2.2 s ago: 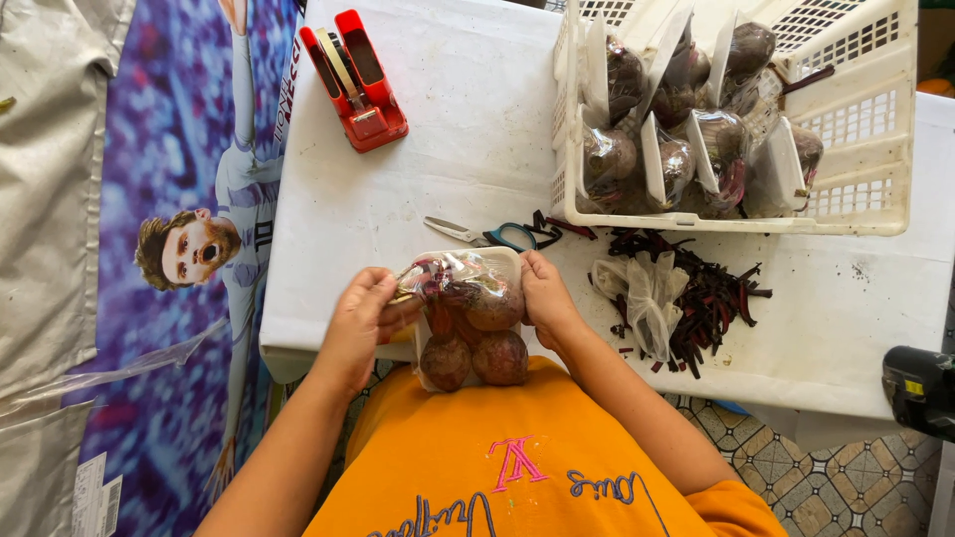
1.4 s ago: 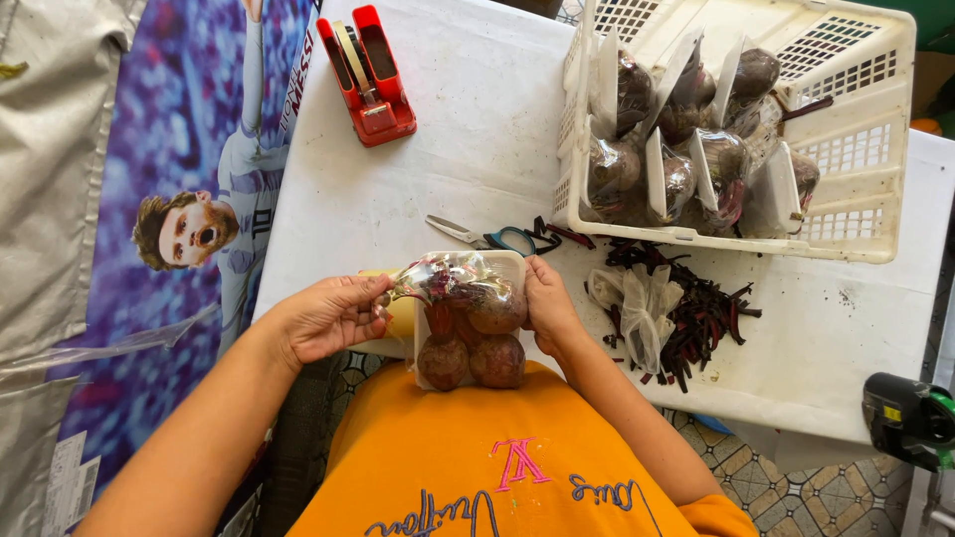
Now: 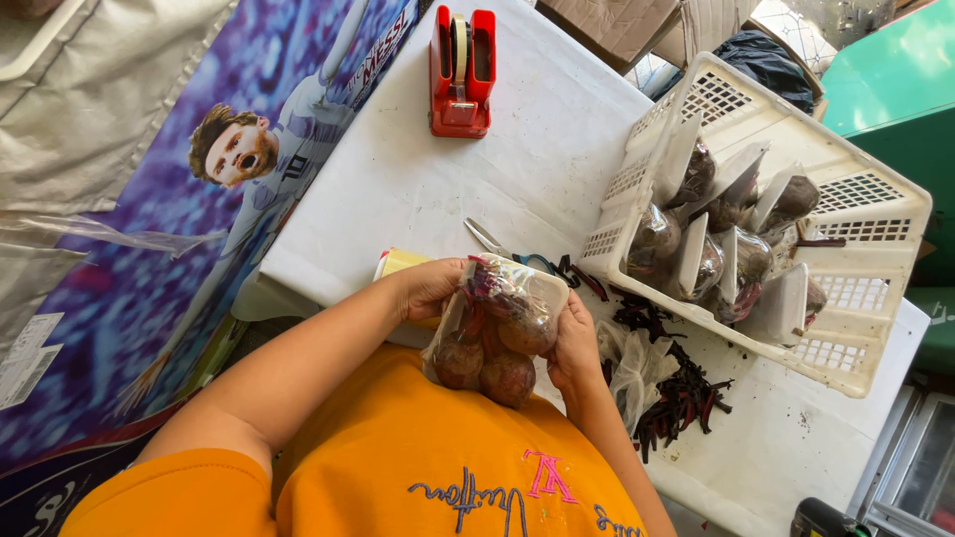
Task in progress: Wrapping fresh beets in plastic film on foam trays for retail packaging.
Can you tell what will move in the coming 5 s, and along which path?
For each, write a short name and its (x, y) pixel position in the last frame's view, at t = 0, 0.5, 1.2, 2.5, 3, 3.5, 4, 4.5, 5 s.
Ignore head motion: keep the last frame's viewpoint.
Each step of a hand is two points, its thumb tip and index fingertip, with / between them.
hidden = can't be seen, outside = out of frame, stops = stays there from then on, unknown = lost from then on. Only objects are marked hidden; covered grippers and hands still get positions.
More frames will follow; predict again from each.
foam tray of three beets in plastic film: (497, 328) (498, 326) (490, 322) (535, 220) (574, 294) (537, 331) (532, 332) (527, 336) (520, 337)
left hand: (498, 286)/(503, 281) (479, 273)/(490, 263) (458, 243)/(499, 268) (446, 188)/(504, 179) (471, 230)/(482, 211) (533, 284)/(522, 280) (504, 250)/(502, 266) (516, 268)/(510, 282) (507, 255)/(505, 269)
right hand: (562, 286)/(545, 294) (562, 291)/(545, 291) (575, 283)/(561, 290) (608, 273)/(565, 237) (659, 233)/(609, 241) (577, 252)/(552, 282) (569, 258)/(539, 285) (563, 260)/(534, 287) (558, 266)/(531, 288)

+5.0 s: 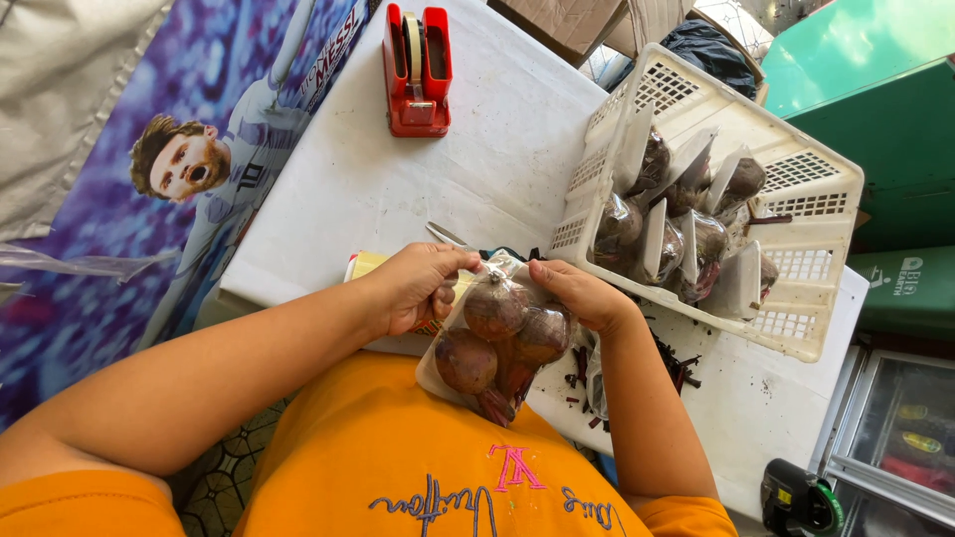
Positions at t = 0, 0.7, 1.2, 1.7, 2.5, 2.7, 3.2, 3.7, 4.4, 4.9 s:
left hand: (478, 255)/(477, 270) (489, 240)/(495, 256) (493, 236)/(495, 252) (513, 253)/(513, 270) (525, 267)/(530, 277) (524, 273)/(521, 279) (484, 309)/(481, 296) (476, 281)/(469, 295) (485, 284)/(474, 303) (500, 289)/(507, 296)

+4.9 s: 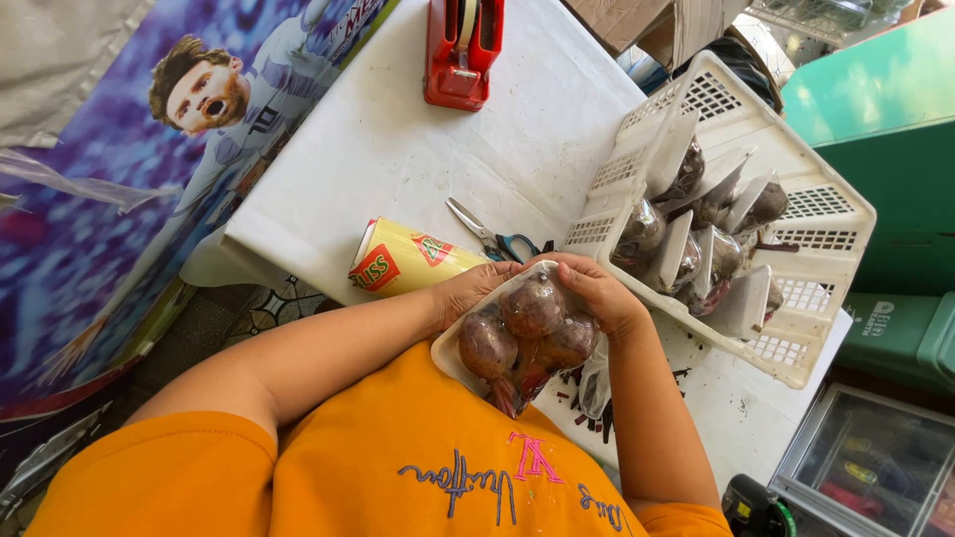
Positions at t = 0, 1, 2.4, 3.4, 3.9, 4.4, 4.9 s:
foam tray of three beets in plastic film: (516, 336) (475, 291) (442, 290) (465, 306) (455, 269) (277, 209) (333, 214)
yellow roll of plastic film: (418, 261) (418, 261) (418, 261) (418, 261) (418, 261) (526, 197) (580, 153)
left hand: (525, 270)/(530, 278) (474, 225)/(493, 240) (433, 236)/(465, 239) (470, 252)/(491, 258) (450, 204)/(469, 223) (157, 143)/(212, 151) (283, 151)/(291, 164)
right hand: (554, 263)/(525, 262) (595, 241)/(585, 246) (539, 238)/(532, 246) (571, 266)/(563, 231) (571, 239)/(561, 229) (585, 187)/(623, 177) (579, 164)/(597, 128)

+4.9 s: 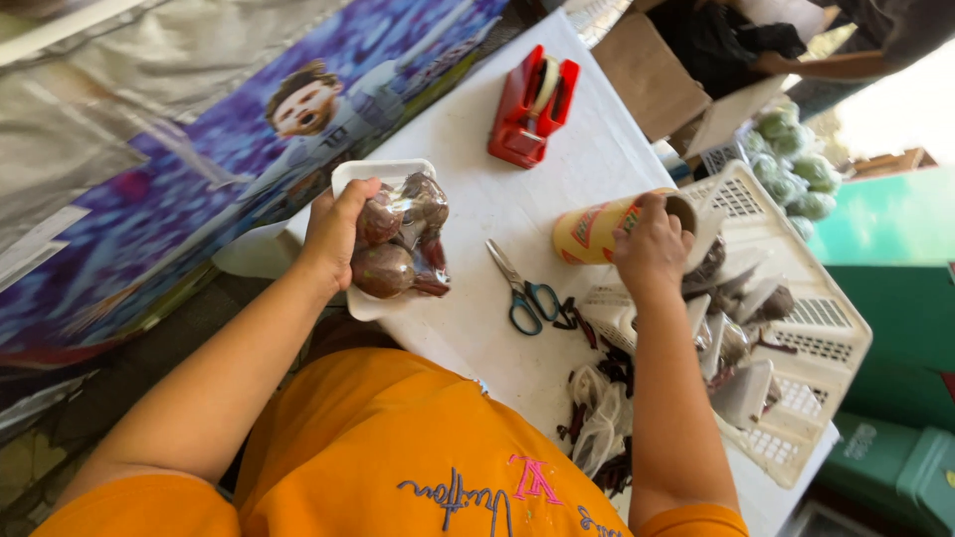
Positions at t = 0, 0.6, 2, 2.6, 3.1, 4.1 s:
foam tray of three beets in plastic film: (391, 236) (444, 244) (448, 292) (448, 292) (448, 292) (462, 295)
strip of clear tape: hidden hidden hidden (507, 200) (522, 224) (493, 294)
left hand: (379, 175)/(376, 186) (494, 283)/(507, 239) (347, 272)/(339, 234) (525, 150)/(517, 160) (532, 175)/(528, 174) (502, 246)/(499, 246)
right hand: (618, 237)/(640, 210) (536, 319)/(508, 308) (541, 114)/(529, 132) (505, 246)/(498, 252) (519, 271)/(518, 268) (485, 340)/(508, 332)

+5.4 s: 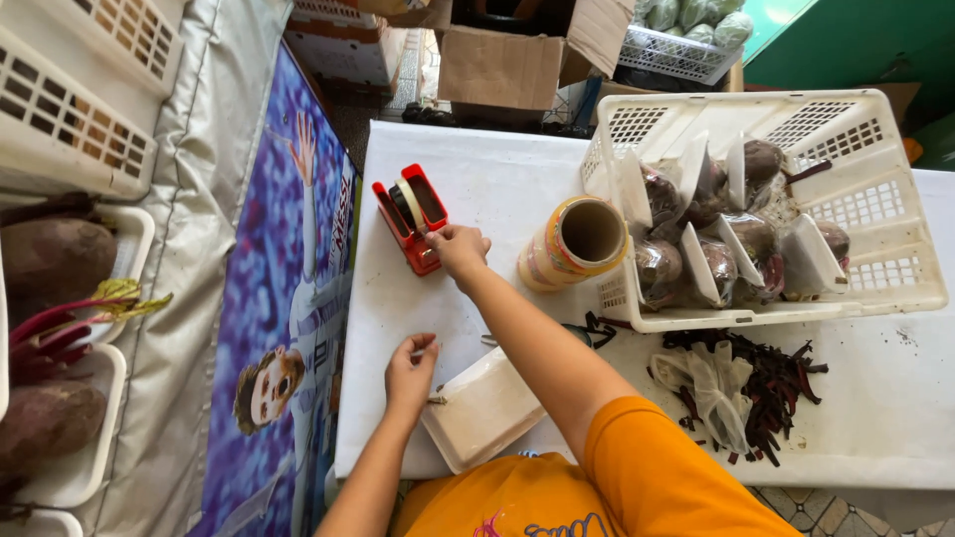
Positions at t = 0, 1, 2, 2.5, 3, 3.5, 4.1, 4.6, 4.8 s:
strip of clear tape: hidden (470, 315) (465, 415) (464, 415) hidden hidden hidden hidden hidden
strip of clear tape: hidden hidden hidden hidden hidden (433, 241) (453, 289) (485, 358) (490, 398)
left hand: (434, 347)/(433, 338) (461, 294)/(448, 294) (432, 389)/(430, 388) (436, 392)/(428, 394) (432, 396)/(434, 394) (425, 396)/(426, 400) (437, 256)/(439, 260) (466, 330)/(464, 329) (468, 369)/(464, 374)
right hand: (428, 234)/(429, 241) (481, 334)/(482, 334) (481, 463)/(496, 446) (484, 466)/(490, 447) (451, 251)/(454, 241) (435, 246)/(441, 255) (465, 311)/(465, 314) (508, 387)/(504, 377) (508, 428)/(520, 385)

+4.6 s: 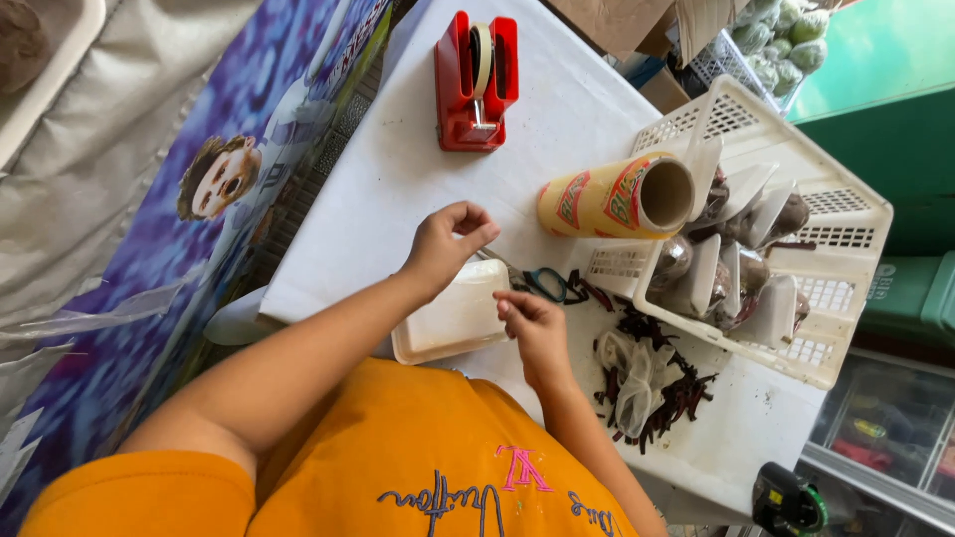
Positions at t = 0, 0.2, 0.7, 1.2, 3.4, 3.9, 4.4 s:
foam tray of three beets in plastic film: (452, 313) (455, 315) (457, 312) (455, 309) (799, 226) hidden hidden
strip of clear tape: (495, 265) (479, 306) (470, 317) (465, 312) hidden hidden hidden
left hand: (497, 229)/(492, 226) (477, 269)/(470, 271) (463, 281)/(459, 283) (457, 277)/(435, 259) unknown
right hand: (501, 304)/(498, 293) (480, 342)/(506, 308) (473, 351)/(498, 342) (468, 347)/(499, 342) (801, 217)/(822, 199) unknown

